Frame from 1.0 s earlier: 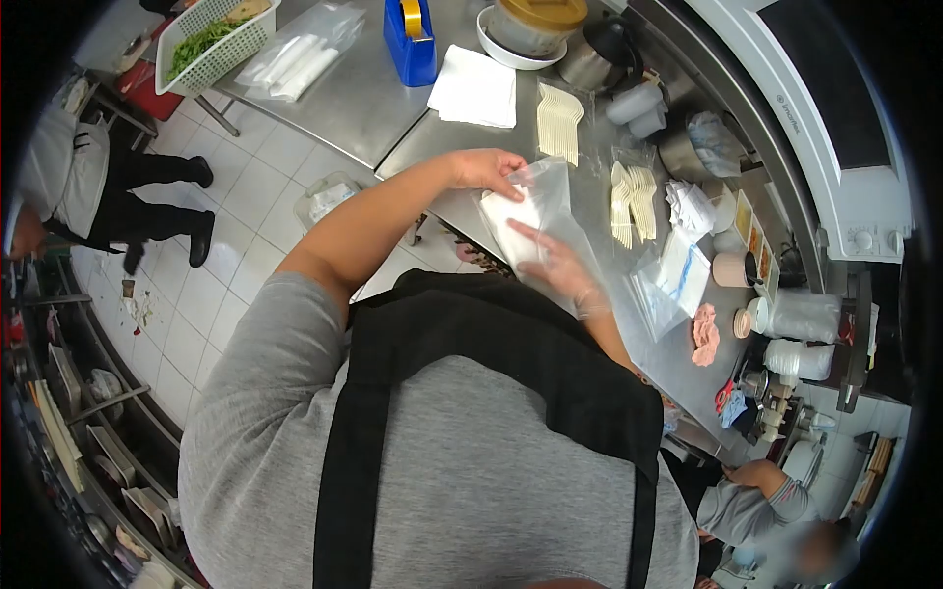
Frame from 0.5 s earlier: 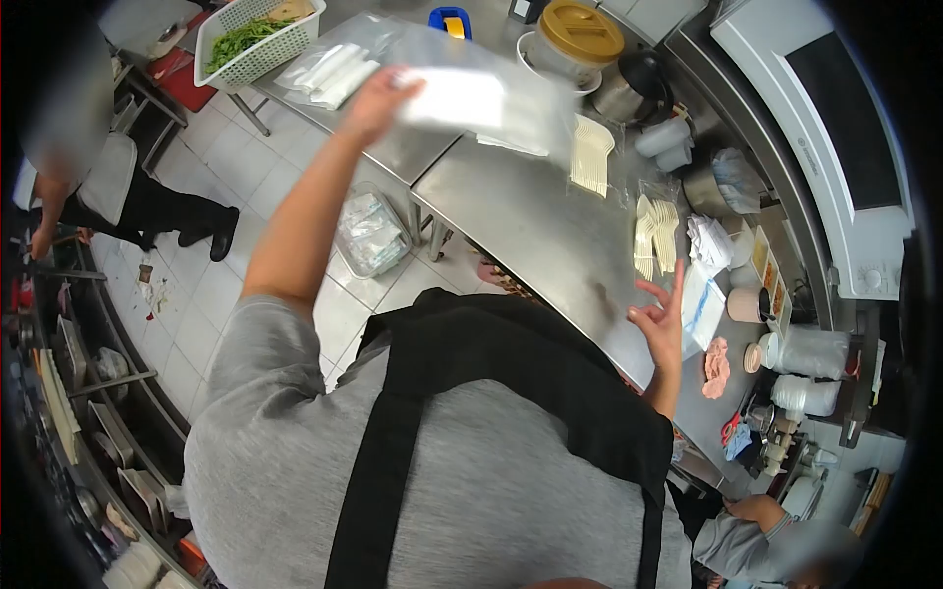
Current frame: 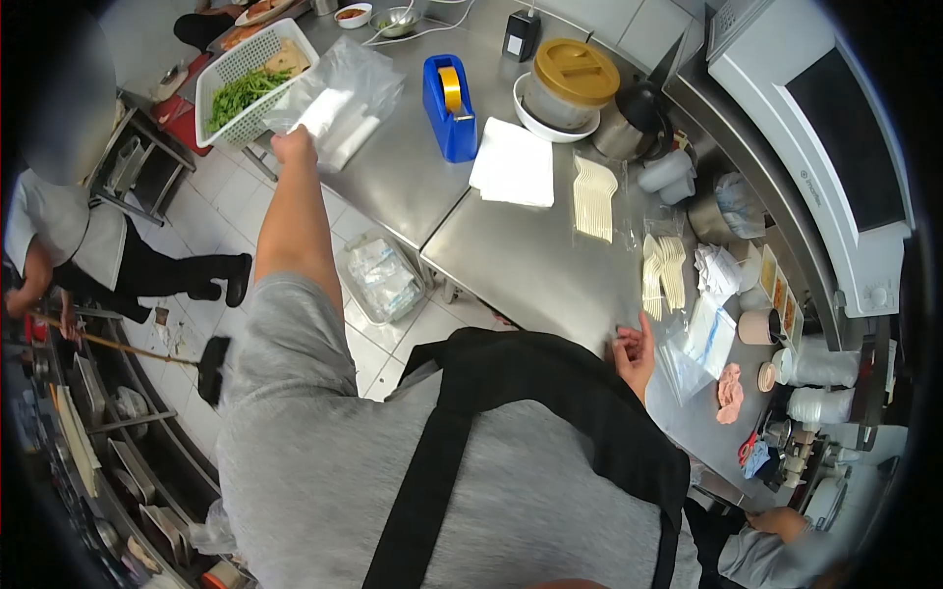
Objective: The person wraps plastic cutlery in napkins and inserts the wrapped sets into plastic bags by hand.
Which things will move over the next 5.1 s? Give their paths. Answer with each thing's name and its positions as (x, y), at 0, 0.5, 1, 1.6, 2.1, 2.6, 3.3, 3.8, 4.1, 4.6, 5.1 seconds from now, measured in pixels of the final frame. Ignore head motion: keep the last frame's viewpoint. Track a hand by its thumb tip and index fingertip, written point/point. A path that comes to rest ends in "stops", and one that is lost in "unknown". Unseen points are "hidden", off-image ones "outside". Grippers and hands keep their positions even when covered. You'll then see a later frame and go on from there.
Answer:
white paper napkin: (514, 161) (514, 161) (521, 161) (519, 163) (572, 173) (545, 246) (544, 277) stops
cream plastic spoon: hidden hidden hidden hidden hidden hidden (613, 307) (588, 300) stops
cream plastic fork: hidden hidden hidden hidden hidden hidden hidden hidden (626, 273) (625, 307) (617, 299)
left hand: (302, 122)/(281, 130) (358, 95)/(334, 78) (515, 196)/(517, 185) (513, 180)/(511, 176) (575, 210)/(585, 199) (553, 268)/(551, 249) (530, 278)/(532, 254) unknown
right hand: (616, 343)/(641, 314) (619, 334)/(634, 312) (626, 331)/(631, 321) (625, 332)/(631, 321) (663, 315)/(667, 311) (667, 310)/(666, 309) (635, 335)/(634, 325) (606, 239)/(611, 241) (630, 304)/(629, 312) (616, 321)/(629, 314) (606, 315)/(614, 306)

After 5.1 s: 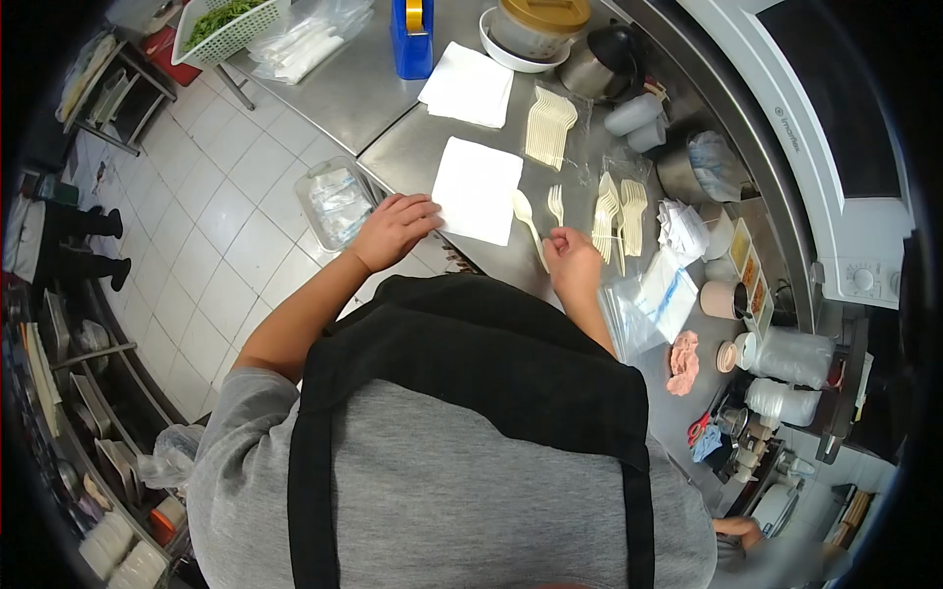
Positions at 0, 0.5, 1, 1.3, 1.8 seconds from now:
right hand: (546, 242)/(556, 234) (562, 227)/(569, 225) (560, 231)/(569, 229) (563, 231)/(574, 223) (553, 234)/(567, 226)

